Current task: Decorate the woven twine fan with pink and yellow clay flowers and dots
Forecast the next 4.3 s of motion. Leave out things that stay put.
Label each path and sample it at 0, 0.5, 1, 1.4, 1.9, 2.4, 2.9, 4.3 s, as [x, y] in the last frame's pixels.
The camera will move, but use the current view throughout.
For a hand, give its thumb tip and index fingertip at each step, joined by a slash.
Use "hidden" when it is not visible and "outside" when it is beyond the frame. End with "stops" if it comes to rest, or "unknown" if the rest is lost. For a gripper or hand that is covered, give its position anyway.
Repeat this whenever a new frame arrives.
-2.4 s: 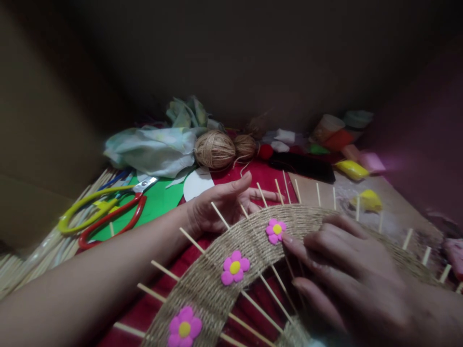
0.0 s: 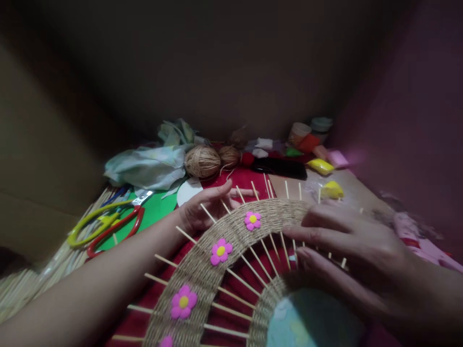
woven twine fan: [266, 270] [265, 265] [270, 291] [267, 286] [257, 280] stops
plastic bag of pink clay: hidden hidden hidden outside outside [364, 295] [345, 282] [360, 308]
left hand: [232, 183]/[255, 196] [224, 179]/[243, 194] [245, 221]/[244, 196] outside/[308, 324] outside/[312, 324] outside/[299, 319] [323, 289]/[313, 259] [321, 289]/[319, 290]

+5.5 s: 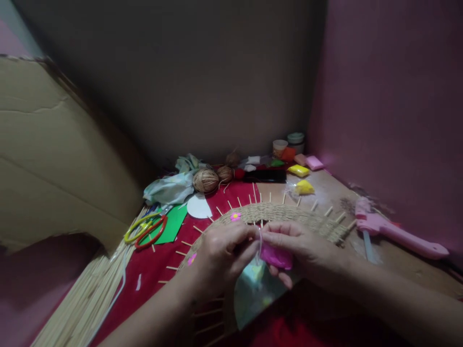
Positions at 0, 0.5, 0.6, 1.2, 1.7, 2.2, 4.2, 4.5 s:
plastic bag of pink clay: [275, 254] [274, 264] [274, 264] [276, 257] [273, 250] [273, 251] [294, 214] [293, 213]
left hand: [257, 243]/[261, 245] [237, 215]/[240, 213] [239, 217]/[245, 214] [244, 229]/[247, 231] [253, 242]/[258, 245] [257, 243]/[261, 247] [232, 209]/[237, 213] [232, 216]/[231, 212]
right hand: [260, 234]/[263, 250] [257, 247]/[261, 258] [257, 247]/[260, 258] [263, 238]/[261, 248] [262, 231]/[263, 243] [260, 241]/[261, 250] [288, 204]/[289, 204] [289, 201]/[292, 201]

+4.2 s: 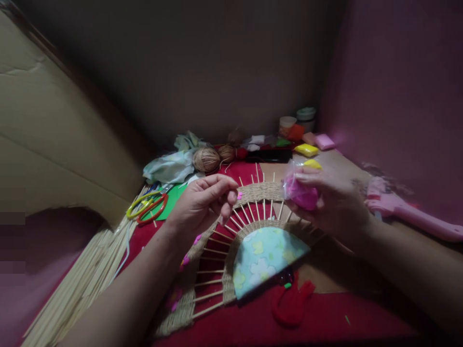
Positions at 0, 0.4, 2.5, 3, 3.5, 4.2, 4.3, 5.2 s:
plastic bag of pink clay: [300, 190] [299, 188] [302, 190] hidden hidden [283, 210] [283, 210] [279, 217]
left hand: [231, 183]/[236, 188] [230, 190]/[229, 186] [260, 224]/[258, 228] [266, 252]/[264, 248] [262, 256]/[263, 247] [261, 215]/[263, 205] [262, 216]/[264, 204] [259, 216]/[266, 213]

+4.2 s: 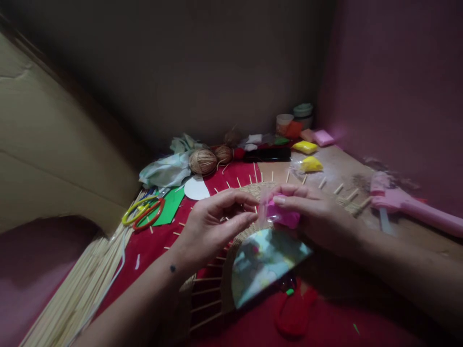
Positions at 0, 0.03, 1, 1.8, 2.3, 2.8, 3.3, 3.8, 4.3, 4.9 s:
plastic bag of pink clay: [281, 211] [281, 211] [277, 219] [282, 210] [282, 210] [283, 210] [284, 208] [294, 199] stops
left hand: [258, 218]/[260, 206] [259, 218]/[261, 206] [256, 218]/[263, 215] [232, 194]/[231, 197] [233, 192]/[234, 194] [239, 198]/[242, 192] [235, 196]/[239, 188] [238, 199]/[245, 195] [260, 226]/[265, 222] [272, 253]/[273, 251]
right hand: [270, 201]/[270, 209] [270, 202]/[270, 210] [264, 210]/[264, 215] [269, 202]/[269, 201] [270, 199]/[269, 200] [271, 200]/[270, 199] [271, 197]/[271, 196] [283, 185]/[283, 184] [286, 181]/[287, 179] [285, 184]/[286, 183]

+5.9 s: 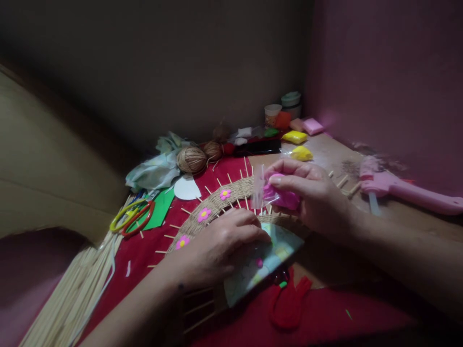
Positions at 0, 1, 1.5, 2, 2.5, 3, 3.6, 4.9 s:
plastic bag of pink clay: [279, 192] [268, 209] [268, 209] [267, 210] [264, 212] [262, 216] [265, 217] [270, 208]
left hand: [256, 248]/[271, 246] [248, 225]/[252, 212] [241, 209]/[245, 206] [251, 217]/[245, 202] [231, 215]/[234, 214] [248, 220]/[255, 212] [248, 223]/[243, 233] [221, 192]/[221, 197]
right hand: [267, 179]/[269, 178] [257, 199]/[254, 203] [257, 197]/[253, 201] [256, 199]/[252, 204] [253, 203]/[252, 211] [251, 205]/[245, 207] [250, 208]/[243, 201] [250, 206]/[252, 197]

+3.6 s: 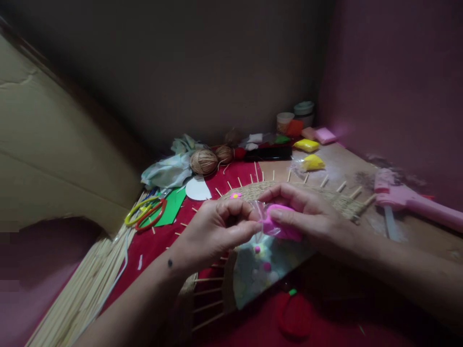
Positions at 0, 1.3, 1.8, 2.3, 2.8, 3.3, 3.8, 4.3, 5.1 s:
plastic bag of pink clay: [280, 221] [285, 212] [284, 212] [286, 212] [286, 212] [294, 202] [300, 196] [298, 196] [296, 198]
left hand: [263, 226]/[257, 235] [239, 194]/[238, 199] [235, 196]/[234, 188] [236, 194]/[243, 188] [233, 198]/[236, 200] [232, 197]/[234, 189] [260, 216]/[265, 221] [270, 243]/[265, 242] [275, 250]/[278, 253]
right hand: [266, 211]/[259, 204] [266, 209]/[267, 201] [267, 209]/[268, 201] [268, 207]/[269, 201] [270, 205]/[269, 201] [281, 191]/[279, 187] [288, 180]/[287, 178] [287, 183]/[288, 181] [285, 188]/[284, 186]

